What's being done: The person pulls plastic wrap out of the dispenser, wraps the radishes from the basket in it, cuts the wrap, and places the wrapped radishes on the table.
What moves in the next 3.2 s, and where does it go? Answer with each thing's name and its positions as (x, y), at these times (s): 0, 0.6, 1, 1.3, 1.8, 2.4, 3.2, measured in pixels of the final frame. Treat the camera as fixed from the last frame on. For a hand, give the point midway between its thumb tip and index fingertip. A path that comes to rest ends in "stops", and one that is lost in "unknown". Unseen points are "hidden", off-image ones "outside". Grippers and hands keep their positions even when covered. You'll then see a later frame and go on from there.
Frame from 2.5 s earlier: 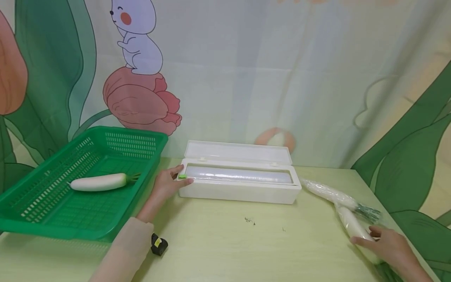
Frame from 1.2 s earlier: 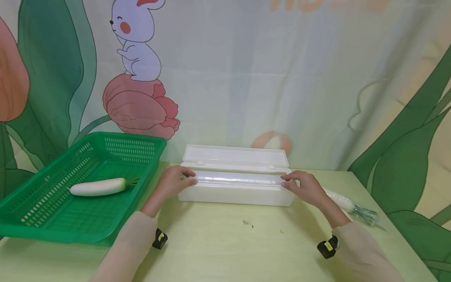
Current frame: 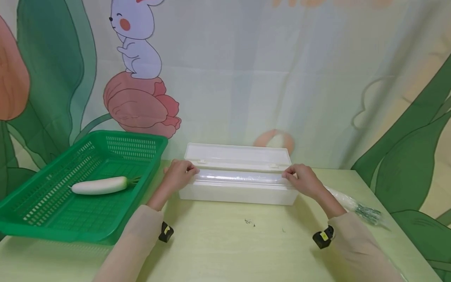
sheet of clear plastic wrap: (240, 176) (242, 179) (240, 175) (241, 172) (242, 162) (244, 149) (249, 132)
left hand: (200, 169) (202, 172) (199, 169) (199, 163) (196, 149) (191, 126) (186, 98)
right hand: (279, 173) (278, 174) (279, 173) (281, 168) (290, 153) (302, 131) (325, 104)

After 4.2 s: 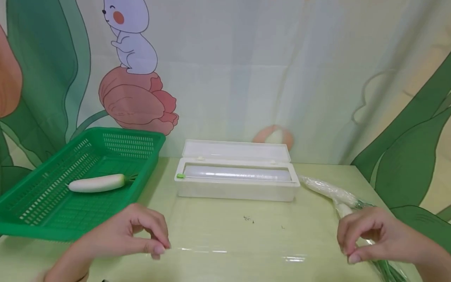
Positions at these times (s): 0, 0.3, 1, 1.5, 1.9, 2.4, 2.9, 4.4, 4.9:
sheet of clear plastic wrap: hidden (242, 234) (239, 234) (239, 235) (239, 236) (239, 237) (238, 238) (236, 242) (236, 242)

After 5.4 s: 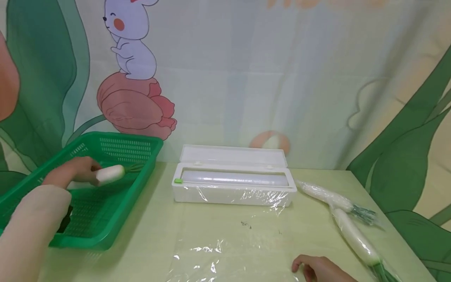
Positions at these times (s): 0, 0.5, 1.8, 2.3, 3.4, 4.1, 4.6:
white radish with green stalks: (109, 173) (118, 154) (235, 227) (238, 237) (239, 241) (237, 236) (237, 236)
right hand: (290, 268) (290, 268) (294, 266) (295, 266) (294, 266) (294, 276) outside

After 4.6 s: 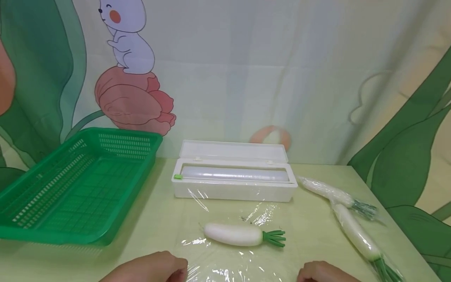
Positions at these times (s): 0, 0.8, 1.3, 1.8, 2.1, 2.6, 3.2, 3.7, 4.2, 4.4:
sheet of clear plastic wrap: (237, 240) (239, 237) (239, 232) (237, 220) (238, 217) stops
left hand: (179, 276) (176, 265) (181, 249) (185, 212) (188, 197) (190, 192) (192, 195) (190, 190) (192, 189) (195, 192)
right hand: (295, 278) (302, 278) (303, 256) (296, 216) (291, 203) (282, 197) (280, 197) (284, 196) (281, 195) (278, 198)

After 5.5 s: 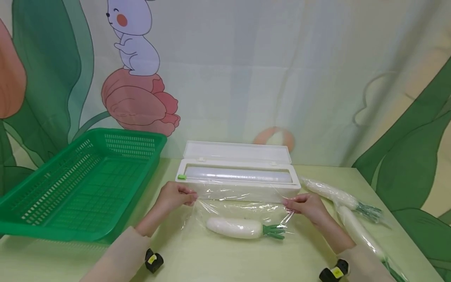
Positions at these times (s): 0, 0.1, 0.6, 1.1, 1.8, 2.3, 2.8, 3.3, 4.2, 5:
sheet of clear plastic wrap: (239, 212) (239, 212) (237, 208) (212, 215) stops
small green slide cutter: (182, 177) (182, 177) (182, 177) (182, 177) (181, 176) (183, 177) (194, 178) (198, 178) (198, 179) (202, 178)
left hand: (198, 192) (198, 192) (186, 180) (183, 173) (188, 172) stops
right hand: (279, 198) (279, 197) (286, 185) (224, 171) (184, 173) (186, 174) (196, 174) (199, 175) (200, 176) (203, 176)

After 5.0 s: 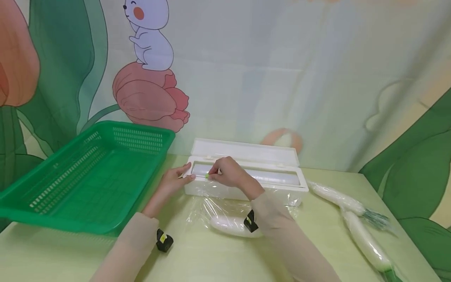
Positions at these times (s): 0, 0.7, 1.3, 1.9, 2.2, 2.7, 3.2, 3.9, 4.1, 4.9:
white radish with green stalks: (235, 226) (235, 226) (235, 226) (235, 226) (235, 226) (235, 226) (235, 226) (262, 225) (258, 224) (254, 225)
sheet of clear plastic wrap: (233, 210) (233, 210) (233, 210) (254, 214) (255, 213) (264, 213) (271, 221) (266, 225) (263, 224) (258, 226)
small green slide cutter: (209, 176) (289, 184) (304, 185) stops
left hand: (194, 166) (195, 167) (196, 166) (205, 181) (208, 179) (205, 182) (203, 197) (198, 212) (200, 209) (197, 217)
right hand: (210, 174) (285, 182) (301, 183) (289, 191) (287, 192) (295, 195) (304, 219) (303, 231) (301, 230) (296, 240)

